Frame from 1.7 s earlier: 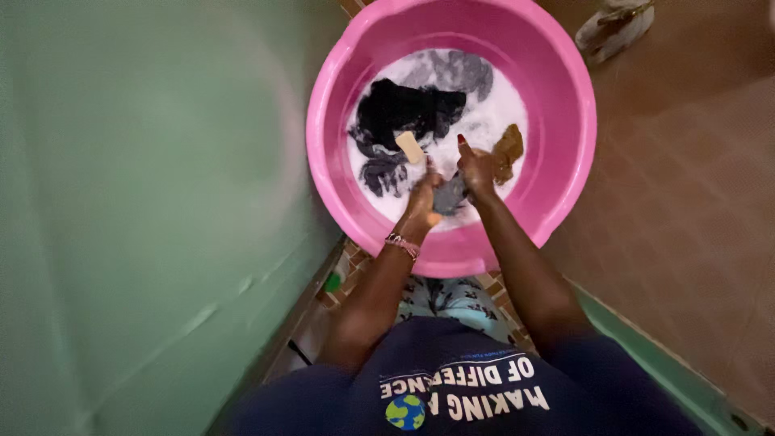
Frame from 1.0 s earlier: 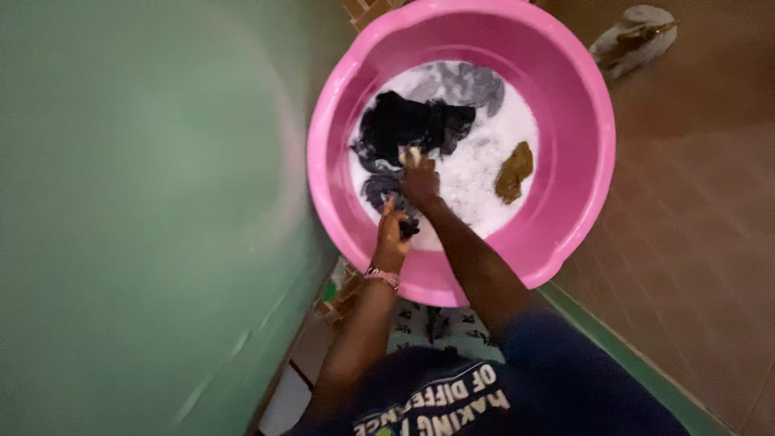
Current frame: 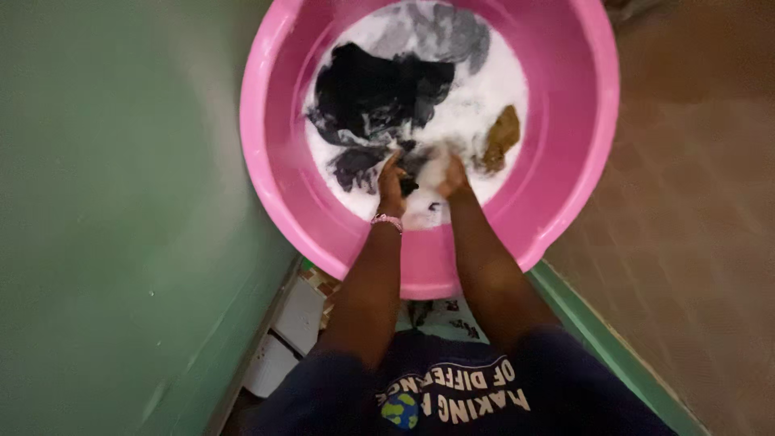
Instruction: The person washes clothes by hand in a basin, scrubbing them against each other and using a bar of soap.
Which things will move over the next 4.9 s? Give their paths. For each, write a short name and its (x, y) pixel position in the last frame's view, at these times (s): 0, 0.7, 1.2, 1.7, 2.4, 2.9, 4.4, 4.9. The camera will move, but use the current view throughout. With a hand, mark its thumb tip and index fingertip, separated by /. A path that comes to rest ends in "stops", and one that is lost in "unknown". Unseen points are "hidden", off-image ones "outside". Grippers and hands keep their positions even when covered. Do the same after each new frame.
small beige soap bar: (434, 167) hidden hidden hidden hidden (461, 183) (402, 227) hidden
gray patterned sock: (411, 173) (453, 185) (467, 177) (464, 148) (451, 199) (485, 174) (443, 153) (436, 161)
left hand: (406, 167)/(405, 147) (448, 161)/(466, 155) (471, 142)/(490, 127) (434, 123)/(465, 104) (457, 187)/(471, 154) (441, 160)/(453, 139) (398, 162)/(422, 130) (418, 172)/(436, 138)
right hand: (433, 148)/(437, 143) (476, 140)/(480, 111) (504, 123)/(511, 84) (411, 174)/(462, 130) (492, 118)/(487, 91) (447, 179)/(447, 137) (383, 247)/(391, 199) (383, 247)/(390, 205)

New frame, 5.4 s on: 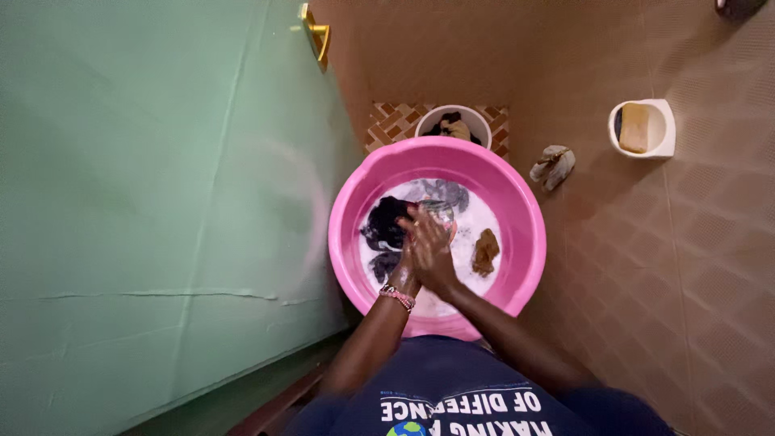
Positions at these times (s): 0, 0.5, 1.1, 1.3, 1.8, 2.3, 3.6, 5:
small beige soap bar: hidden hidden hidden hidden (453, 201) (432, 240) hidden (397, 227)
gray patterned sock: (440, 214) (423, 209) (420, 219) (438, 223) (441, 218) (427, 238) (421, 260) (442, 217)
left hand: (430, 223)/(438, 213) (418, 226)/(429, 217) (436, 223)/(437, 218) (444, 234)/(441, 222) (408, 213)/(422, 214) (414, 218)/(437, 208) (422, 224)/(434, 215) (426, 204)/(423, 198)
right hand: (414, 235)/(409, 218) (408, 244)/(398, 227) (430, 214)/(426, 207) (454, 198)/(441, 196) (449, 205)/(449, 191) (428, 205)/(431, 185) (421, 229)/(419, 209) (455, 197)/(453, 205)

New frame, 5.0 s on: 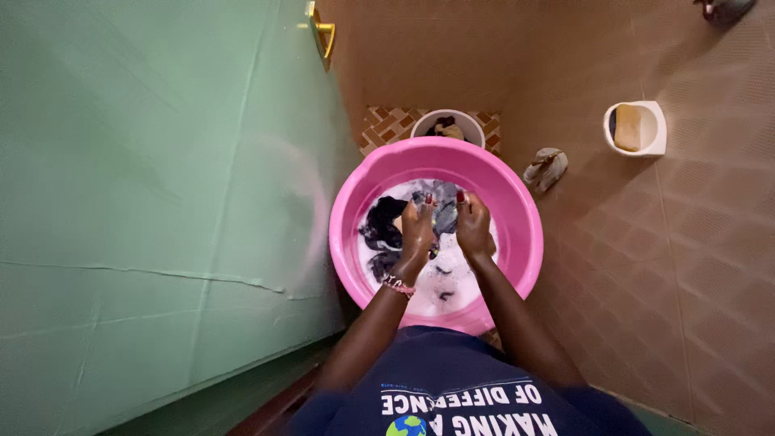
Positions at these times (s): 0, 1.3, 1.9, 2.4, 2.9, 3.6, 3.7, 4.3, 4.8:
gray patterned sock: (444, 214) (450, 225) (447, 226) (445, 233) (447, 226) (450, 215) (449, 216) (432, 225) (451, 225)
left hand: (429, 201)/(426, 196) (429, 187)/(434, 187) (427, 186)/(441, 182) (436, 195)/(449, 185) (440, 199)/(437, 211) (434, 199)/(430, 194) (433, 196)/(426, 189) (408, 188)/(400, 187) (452, 212)/(453, 194)
right hand: (459, 194)/(455, 203) (463, 192)/(453, 196) (466, 215)/(460, 212) (443, 220)/(442, 215) (456, 209)/(456, 210) (465, 206)/(463, 211) (465, 207)/(461, 211) (438, 232)/(442, 224) (468, 211)/(472, 196)

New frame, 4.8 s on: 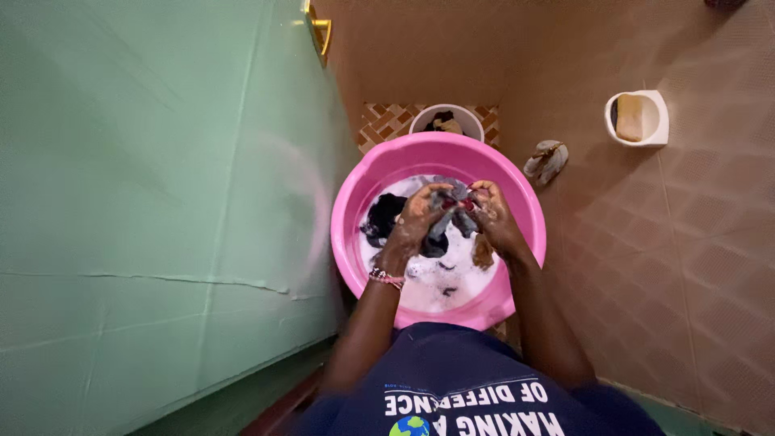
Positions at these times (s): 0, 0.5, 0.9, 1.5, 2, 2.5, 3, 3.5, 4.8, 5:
gray patterned sock: (449, 218) (453, 216) (452, 209) (451, 212) (445, 214) (431, 225) (433, 234) (443, 240) (433, 232) (430, 234)
left hand: (450, 205)/(451, 187) (463, 207)/(449, 174) (457, 204)/(447, 196) (429, 198)/(432, 193) (436, 203)/(443, 201) (427, 202)/(434, 202) (435, 206)/(444, 208) (442, 209)/(450, 213) (407, 205)/(420, 209) (432, 205)/(443, 204)
right hand: (467, 203)/(470, 188) (469, 195)/(459, 192) (457, 210)/(463, 186) (462, 202)/(474, 176) (432, 210)/(434, 201) (413, 232)/(415, 221) (426, 220)/(431, 210) (435, 220)/(442, 210) (436, 221)/(430, 219) (417, 223)/(428, 228)

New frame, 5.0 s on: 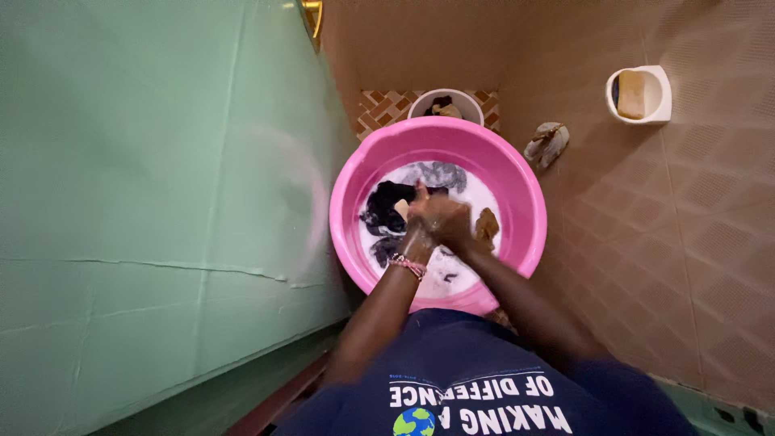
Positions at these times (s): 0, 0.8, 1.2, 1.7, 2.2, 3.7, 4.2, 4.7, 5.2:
gray patterned sock: (430, 218) (439, 214) (452, 193) (456, 189) (439, 209) (451, 214) (437, 216) (432, 223) (455, 237)
left hand: (432, 189)/(442, 187) (422, 182)/(438, 189) (464, 200)/(462, 196) (442, 187)/(436, 175) (434, 176)/(442, 188) (455, 185)/(447, 201) (449, 191)/(448, 198) (447, 193)/(447, 192) (443, 238)/(445, 231)
right hand: (416, 207)/(428, 212) (427, 181)/(433, 195) (450, 172)/(453, 182) (474, 167)/(471, 162) (437, 187)/(437, 180) (455, 190)/(460, 187) (427, 208)/(430, 202) (426, 210)/(426, 202) (479, 202)/(469, 206)

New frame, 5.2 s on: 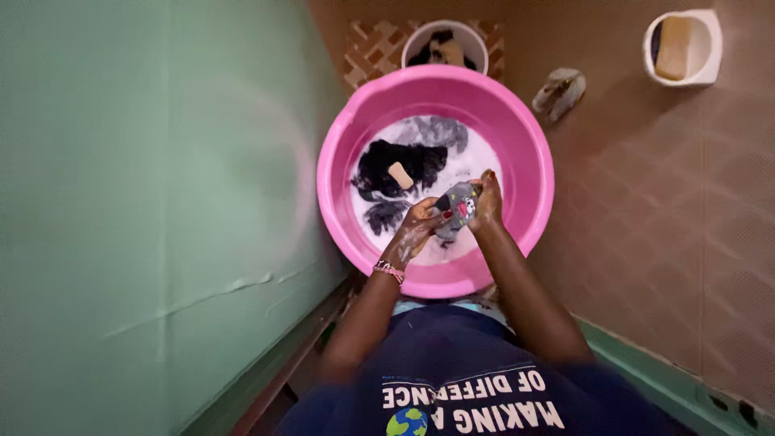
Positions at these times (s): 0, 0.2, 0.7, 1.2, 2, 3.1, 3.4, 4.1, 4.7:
gray patterned sock: (457, 210) (434, 234) (435, 225) (435, 218) (410, 202) (447, 180) (436, 185) (437, 195) (434, 192)
left hand: (444, 213)/(446, 204) (433, 213)/(435, 211) (435, 225)/(438, 226) (419, 211)/(421, 213) (405, 188)/(412, 189) (423, 152)/(435, 157) (406, 158)/(413, 161) (424, 162)/(433, 169) (424, 158)/(436, 166)
right hand: (486, 169)/(473, 173) (438, 212)/(448, 209) (423, 216)/(426, 228) (442, 210)/(448, 216) (396, 204)/(399, 199) (447, 159)/(442, 151) (443, 179)/(444, 170) (424, 173)/(426, 174) (423, 182)/(424, 184)

